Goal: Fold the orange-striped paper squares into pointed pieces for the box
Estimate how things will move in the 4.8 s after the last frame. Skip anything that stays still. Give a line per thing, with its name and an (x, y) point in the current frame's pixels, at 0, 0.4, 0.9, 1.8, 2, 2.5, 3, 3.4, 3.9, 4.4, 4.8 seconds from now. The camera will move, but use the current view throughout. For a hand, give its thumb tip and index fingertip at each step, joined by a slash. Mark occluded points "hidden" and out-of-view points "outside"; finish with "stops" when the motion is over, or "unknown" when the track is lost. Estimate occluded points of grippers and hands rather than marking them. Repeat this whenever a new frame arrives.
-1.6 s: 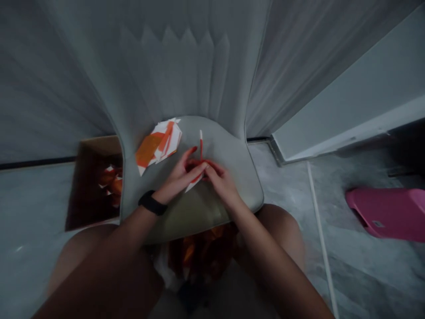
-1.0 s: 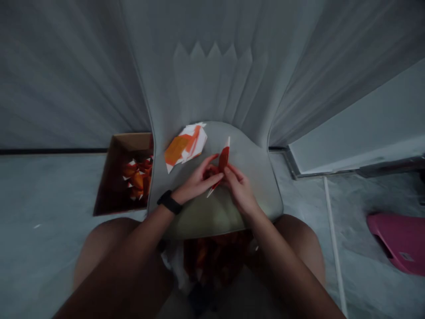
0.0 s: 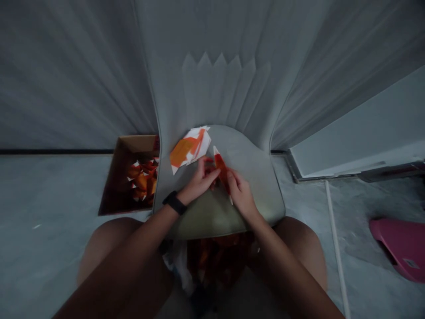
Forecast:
orange-striped folded paper: (222, 173) (223, 173) (223, 173) (223, 162) (224, 162) (220, 167) (225, 182) (223, 182) (183, 160) (135, 181) (135, 181)
left hand: (222, 168)/(218, 163) (222, 170)/(218, 176) (219, 170)/(214, 176) (220, 170)/(217, 176) (222, 174)/(218, 179) (217, 168)/(212, 175) (222, 175)/(220, 180) (221, 173)/(219, 179) (169, 157)/(170, 162) (108, 153)/(113, 157) (154, 150)/(160, 158)
right hand: (229, 173)/(221, 167) (229, 174)/(224, 183) (231, 174)/(231, 186) (232, 172)/(231, 181) (233, 171)/(233, 181) (229, 176)/(230, 185) (234, 172)/(230, 178) (234, 171)/(230, 178) (229, 176)/(228, 186) (220, 180)/(220, 186) (214, 162)/(215, 170)

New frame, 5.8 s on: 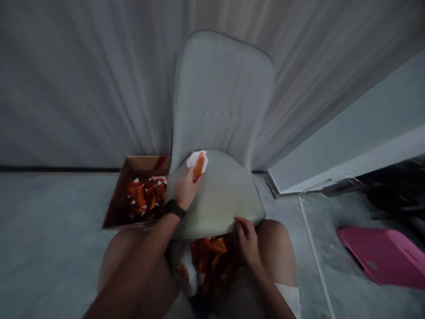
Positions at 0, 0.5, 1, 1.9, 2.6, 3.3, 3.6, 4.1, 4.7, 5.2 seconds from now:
orange-striped folded paper: (197, 173) (223, 225) (224, 228) (227, 234) (225, 223) (221, 177) (220, 178) (217, 184) (219, 187) (219, 182)
left hand: (201, 176)/(198, 169) (231, 236)/(221, 218) (243, 245)/(234, 239) (246, 263)/(235, 249) (233, 233)/(230, 230) (222, 175)/(218, 180) (221, 173)/(218, 178) (216, 176)/(214, 183) (215, 173)/(212, 181) (219, 175)/(216, 181)
right hand: (240, 223)/(236, 218) (236, 222)/(227, 218) (246, 243)/(235, 234) (248, 249)/(234, 255) (237, 221)/(229, 228) (230, 168)/(227, 175) (227, 170)/(225, 177) (224, 174)/(223, 183) (226, 175)/(226, 183) (227, 173)/(226, 181)

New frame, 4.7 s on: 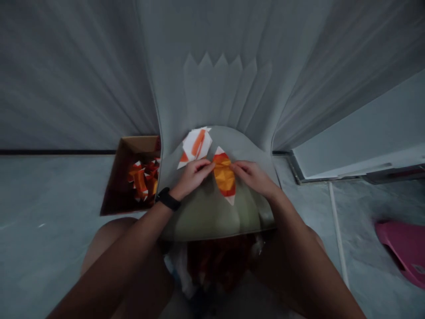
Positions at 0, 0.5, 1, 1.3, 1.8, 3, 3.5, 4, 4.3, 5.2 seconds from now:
orange-striped folded paper: (224, 175) (225, 169) (220, 163) (223, 160) (220, 157) (133, 184) stops
orange-striped folded paper: hidden hidden hidden hidden hidden hidden hidden (228, 149) (244, 161) (221, 187)
small stack of orange-and-white papers: (197, 147) (197, 147) (197, 147) (197, 147) (197, 147) (197, 147) (196, 143) (207, 149) (222, 154) (218, 155)
left hand: (216, 162)/(211, 172) (221, 165)/(218, 172) (215, 158)/(214, 163) (217, 163)/(214, 170) (216, 163)/(213, 169) (121, 156)/(126, 161) (197, 152)/(198, 157) (203, 157)/(203, 160) (228, 162)/(226, 162) (233, 173)/(230, 179)
right hand: (230, 165)/(231, 176) (234, 162)/(233, 172) (228, 161)/(228, 173) (228, 162)/(229, 172) (229, 160)/(229, 172) (215, 173)/(216, 182) (191, 144)/(211, 142) (222, 149)/(229, 143) (248, 157)/(241, 156) (224, 185)/(227, 169)

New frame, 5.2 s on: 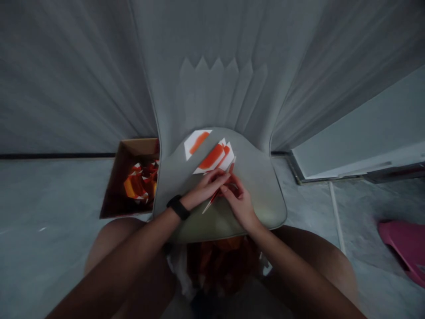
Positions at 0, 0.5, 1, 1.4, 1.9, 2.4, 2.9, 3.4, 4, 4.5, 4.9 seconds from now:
orange-striped folded paper: (219, 188) (226, 188) (229, 179) (230, 177) (231, 181) (229, 186) (234, 177) (228, 168) (231, 166) (228, 167) (227, 169)
left hand: (231, 174)/(228, 180) (231, 177)/(226, 183) (226, 176)/(221, 181) (224, 176)/(223, 180) (226, 175)/(223, 180) (223, 169)/(222, 175) (228, 177)/(224, 185) (222, 170)/(220, 177) (224, 171)/(220, 178) (223, 172)/(221, 178) (221, 169)/(218, 175)
right hand: (222, 186)/(226, 170) (229, 182)/(224, 178) (235, 176)/(232, 176) (236, 174)/(233, 173) (240, 170)/(234, 175) (236, 172)/(232, 181) (244, 165)/(237, 171) (236, 173)/(234, 183) (237, 172)/(236, 181) (235, 173)/(234, 180) (234, 174)/(233, 183)

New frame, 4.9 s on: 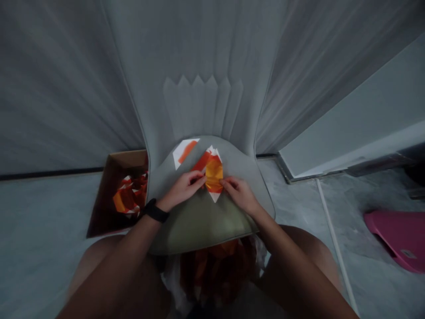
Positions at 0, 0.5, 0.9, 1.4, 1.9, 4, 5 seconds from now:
orange-striped folded paper: (214, 176) (211, 189) (215, 190) (218, 184) (217, 185) (123, 200) (123, 200)
left hand: (208, 177)/(206, 183) (203, 174)/(203, 178) (207, 175)/(205, 182) (211, 178)/(209, 185) (212, 179)/(210, 185) (135, 178)/(141, 186) (222, 221)/(214, 214)
right hand: (221, 180)/(221, 189) (217, 184)/(216, 188) (219, 176)/(217, 182) (224, 170)/(223, 179) (223, 171)/(222, 181) unknown

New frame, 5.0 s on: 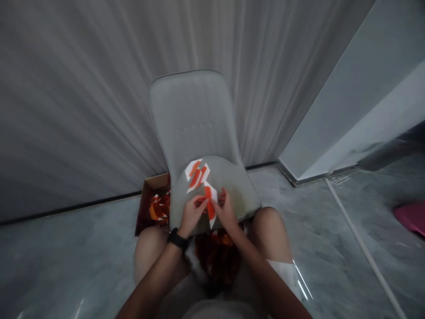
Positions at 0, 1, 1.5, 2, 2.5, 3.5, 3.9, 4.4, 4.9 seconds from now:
orange-striped folded paper: (211, 203) (211, 214) (210, 215) (203, 190) (206, 180) (210, 181) (210, 178) (213, 179) (211, 176)
left hand: (210, 199)/(208, 199) (209, 211)/(209, 214) (206, 210)/(205, 215) (201, 181)/(200, 187) (202, 171)/(203, 176) (207, 181)/(207, 185) (206, 177)/(205, 184) (210, 181)/(210, 186) (208, 181)/(209, 184)
right hand: (213, 200)/(218, 189) (213, 211)/(208, 217) (214, 206)/(210, 212) (208, 181)/(208, 188) (210, 173)/(210, 181) (212, 174)/(212, 180) (213, 175)/(215, 182) (217, 177)/(217, 182) (214, 179)/(215, 185)

